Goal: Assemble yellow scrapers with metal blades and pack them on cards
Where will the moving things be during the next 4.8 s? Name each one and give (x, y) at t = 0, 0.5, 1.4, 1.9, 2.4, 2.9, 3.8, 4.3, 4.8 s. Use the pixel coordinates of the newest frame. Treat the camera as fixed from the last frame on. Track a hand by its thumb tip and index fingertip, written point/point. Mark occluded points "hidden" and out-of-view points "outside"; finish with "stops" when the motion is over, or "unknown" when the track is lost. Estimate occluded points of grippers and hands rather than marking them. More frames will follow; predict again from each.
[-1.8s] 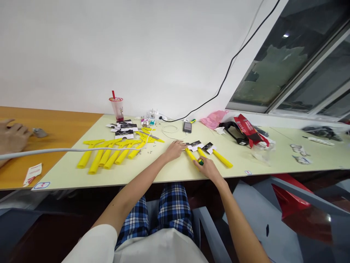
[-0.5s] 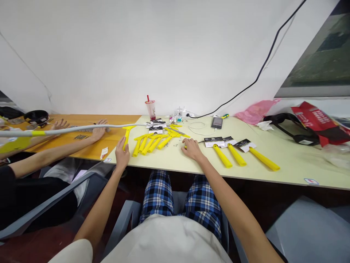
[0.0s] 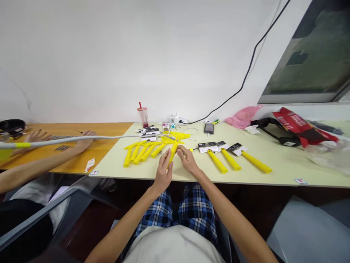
yellow plastic scraper handle: (174, 149) (191, 139) (185, 140) stops
left hand: (172, 163)/(171, 149) (168, 145)/(170, 142) (172, 140)/(173, 139) (174, 143)/(173, 140) (173, 134)/(169, 133) (168, 141)/(168, 137) (172, 140)/(171, 135) (176, 143)/(175, 140) (173, 140)/(172, 137)
right hand: (177, 148)/(174, 150) (189, 141)/(187, 142) (185, 142)/(184, 141) stops

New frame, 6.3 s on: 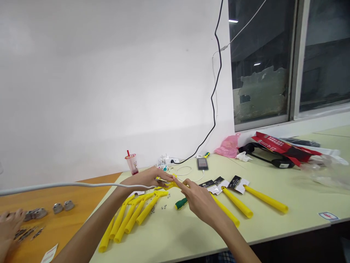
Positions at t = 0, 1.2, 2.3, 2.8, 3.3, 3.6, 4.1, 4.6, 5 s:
yellow plastic scraper handle: (174, 184) (185, 178) (185, 179) (197, 171) (192, 176) (178, 203) (178, 237) (181, 260) (179, 262)
metal scraper blade: hidden (172, 170) (172, 175) (184, 160) (179, 163) (168, 185) (168, 209) (170, 215) (169, 217)
left hand: (169, 187)/(178, 183) (180, 158)/(174, 164) (183, 166)/(184, 173) (140, 166)/(144, 167) (165, 214)/(165, 205) (162, 200)/(157, 183) (165, 225)/(166, 205) (163, 227)/(164, 209) (162, 229)/(164, 211)
right hand: (192, 193)/(173, 177) (198, 186)/(180, 174) (199, 188)/(178, 174) (202, 180)/(190, 163) (194, 183)/(185, 165) (180, 210)/(174, 190) (178, 244)/(175, 218) (173, 232)/(175, 220) (166, 231)/(166, 227)

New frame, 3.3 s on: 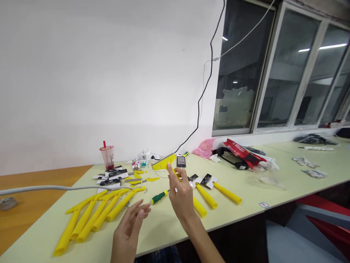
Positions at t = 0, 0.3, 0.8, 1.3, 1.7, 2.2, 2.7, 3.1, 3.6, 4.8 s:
yellow plastic scraper handle: (174, 171) (159, 196) (155, 229) (157, 250) (155, 253) (170, 206) (158, 205) (167, 222) (164, 230) (164, 231)
metal scraper blade: (163, 159) (149, 179) (148, 203) (150, 208) (148, 210) (173, 174) (158, 178) (167, 192) (158, 200) (158, 200)
left hand: (143, 208)/(143, 199) (144, 194)/(138, 177) (144, 218)/(146, 199) (142, 220)/(144, 203) (141, 223)/(143, 204) (139, 208)/(142, 195) (140, 211)/(145, 204) (134, 210)/(140, 199) (134, 208)/(140, 198) unknown
right hand: (174, 178)/(168, 160) (159, 203)/(156, 184) (153, 236)/(153, 211) (153, 224)/(154, 212) (145, 224)/(144, 220) (173, 181)/(173, 184) (156, 184)/(159, 185) (164, 197)/(168, 198) (155, 207)/(159, 206) (155, 207)/(158, 207)

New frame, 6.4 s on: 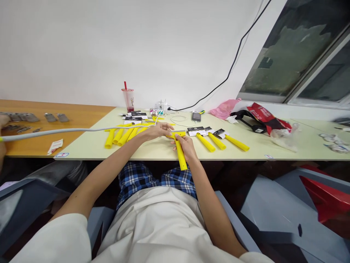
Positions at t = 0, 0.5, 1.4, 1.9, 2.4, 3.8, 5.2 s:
left hand: (173, 135)/(173, 131) (172, 135)/(174, 131) (152, 130)/(150, 128) (147, 136)/(147, 135) (152, 133)/(148, 134) (178, 135)/(178, 132) (163, 137)/(161, 136)
right hand: (173, 133)/(175, 136) (172, 133)/(174, 135) (176, 125)/(178, 130) (172, 130)/(174, 134) (171, 131)/(173, 134) (169, 135)/(170, 135) (173, 134)/(174, 135)

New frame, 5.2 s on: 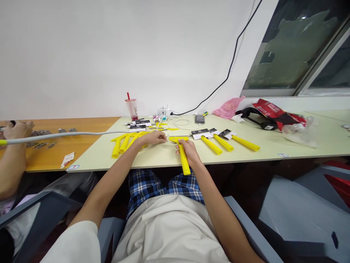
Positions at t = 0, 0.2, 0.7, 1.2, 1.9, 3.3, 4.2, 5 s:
yellow plastic scraper handle: (183, 154) (183, 154) (182, 152) (184, 151) (181, 150) (155, 145) (155, 153) (140, 155)
metal scraper blade: (179, 136) (179, 136) (181, 133) (187, 132) (179, 129) (159, 120) (158, 128) (140, 129)
left hand: (167, 143)/(165, 142) (167, 141)/(166, 141) (167, 131)/(169, 130) (185, 145)/(187, 136) (178, 149)/(182, 134) (159, 146)/(153, 125) (159, 153)/(154, 132) (144, 154)/(134, 136)
right hand: (177, 139)/(178, 140) (177, 139)/(178, 140) (178, 136)/(180, 139) (184, 136)/(185, 137) (178, 140)/(179, 137) (174, 118)/(173, 115) (169, 125)/(173, 130) (165, 143)/(165, 141)

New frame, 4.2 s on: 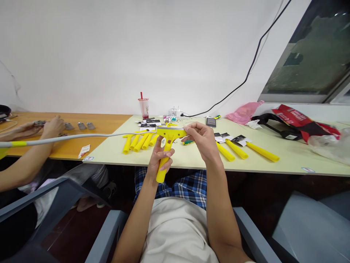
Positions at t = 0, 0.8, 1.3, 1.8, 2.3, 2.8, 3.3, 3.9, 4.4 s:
yellow plastic scraper handle: (165, 153) (151, 153) (161, 153) (174, 159) (176, 161) (175, 162) (175, 164) (173, 162) (171, 162)
metal scraper blade: (171, 128) (153, 127) (165, 132) (178, 138) hidden hidden hidden hidden (171, 142)
left hand: (169, 152)/(165, 132) (155, 152)/(147, 134) (167, 151)/(160, 135) (179, 155)/(172, 142) (182, 157)/(175, 144) (182, 158)/(176, 144) (180, 158)/(175, 144) (176, 155)/(171, 144) (174, 156)/(170, 145)
right hand: (182, 125)/(185, 131) (174, 143)/(174, 142) (171, 135)/(169, 134) (182, 136)/(182, 138) (179, 140)/(178, 146) (178, 141)/(179, 145) (175, 144)/(179, 146) (179, 142)/(184, 144) (176, 144)/(180, 146)

